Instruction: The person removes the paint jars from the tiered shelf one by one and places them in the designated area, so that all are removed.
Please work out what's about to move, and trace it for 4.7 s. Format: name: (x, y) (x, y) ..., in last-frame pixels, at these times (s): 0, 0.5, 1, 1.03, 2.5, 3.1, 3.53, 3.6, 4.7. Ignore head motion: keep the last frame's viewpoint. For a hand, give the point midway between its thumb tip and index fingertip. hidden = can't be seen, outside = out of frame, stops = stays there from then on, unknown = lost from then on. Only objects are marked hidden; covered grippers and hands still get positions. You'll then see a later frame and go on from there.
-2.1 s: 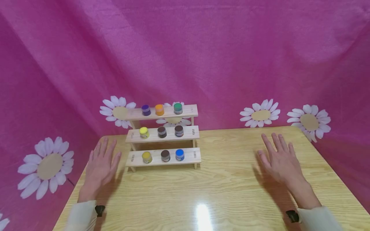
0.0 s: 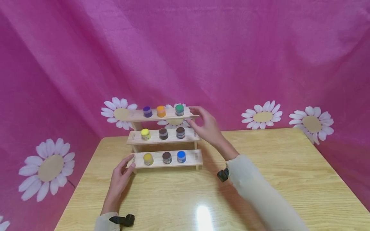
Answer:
green paint jar: (180, 110) (180, 110) (179, 110) (179, 110) (214, 137) (216, 146) (214, 151) stops
right hand: (191, 115) (184, 110) (182, 109) (182, 109) (215, 135) (217, 145) (215, 148) (216, 148) (215, 140)

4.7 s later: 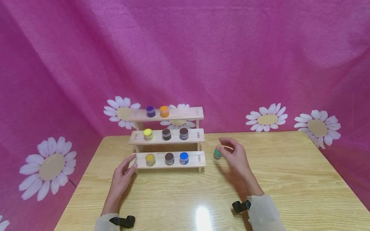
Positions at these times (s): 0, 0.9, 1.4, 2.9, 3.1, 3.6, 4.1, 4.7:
orange paint jar: (164, 112) (164, 112) (164, 112) (175, 112) (180, 113) (193, 123) (208, 137) (229, 144)
right hand: (219, 142) (188, 120) (173, 111) (177, 111) (182, 113) (194, 123) (208, 135) (230, 142)

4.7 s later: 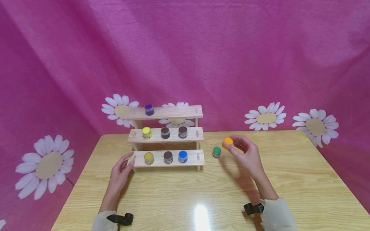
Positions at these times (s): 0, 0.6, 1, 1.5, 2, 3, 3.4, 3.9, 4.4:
orange paint jar: (228, 142) (232, 151) stops
right hand: (229, 141) (233, 148) (233, 150) (235, 146) (222, 140) (172, 121) (160, 111) (152, 109) (152, 109)

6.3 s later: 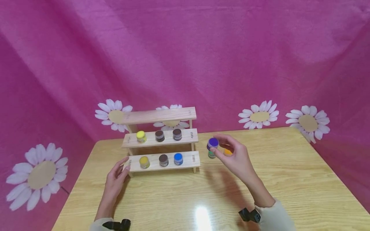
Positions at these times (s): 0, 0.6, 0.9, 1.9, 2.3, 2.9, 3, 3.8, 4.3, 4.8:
purple paint jar: (213, 144) (232, 145) (241, 146) (244, 154) stops
right hand: (214, 142) (232, 142) (240, 144) (243, 150) (244, 149) (236, 145) (232, 145) (197, 139) (182, 133) (179, 132)

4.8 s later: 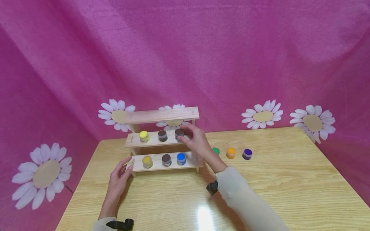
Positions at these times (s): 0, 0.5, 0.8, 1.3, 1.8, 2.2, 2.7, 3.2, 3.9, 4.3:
dark brown paint jar: (180, 134) (182, 135) (187, 137) (204, 149) (214, 160) (216, 166) stops
right hand: (182, 131) (183, 133) (189, 136) (205, 147) (215, 159) (218, 164) (220, 165) (220, 161) (202, 150) (187, 143)

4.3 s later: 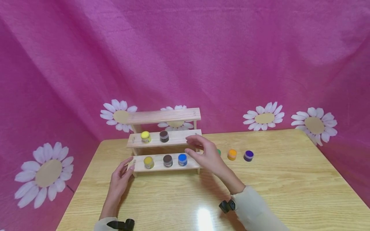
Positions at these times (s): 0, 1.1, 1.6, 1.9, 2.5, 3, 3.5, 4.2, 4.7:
dark brown paint jar: (164, 136) (164, 136) (165, 137) (170, 138) (188, 145) (205, 152) (220, 158) (232, 166) (235, 169)
right hand: (188, 144) (167, 134) (168, 135) (173, 137) (189, 144) (207, 151) (220, 156) (232, 163) (236, 167)

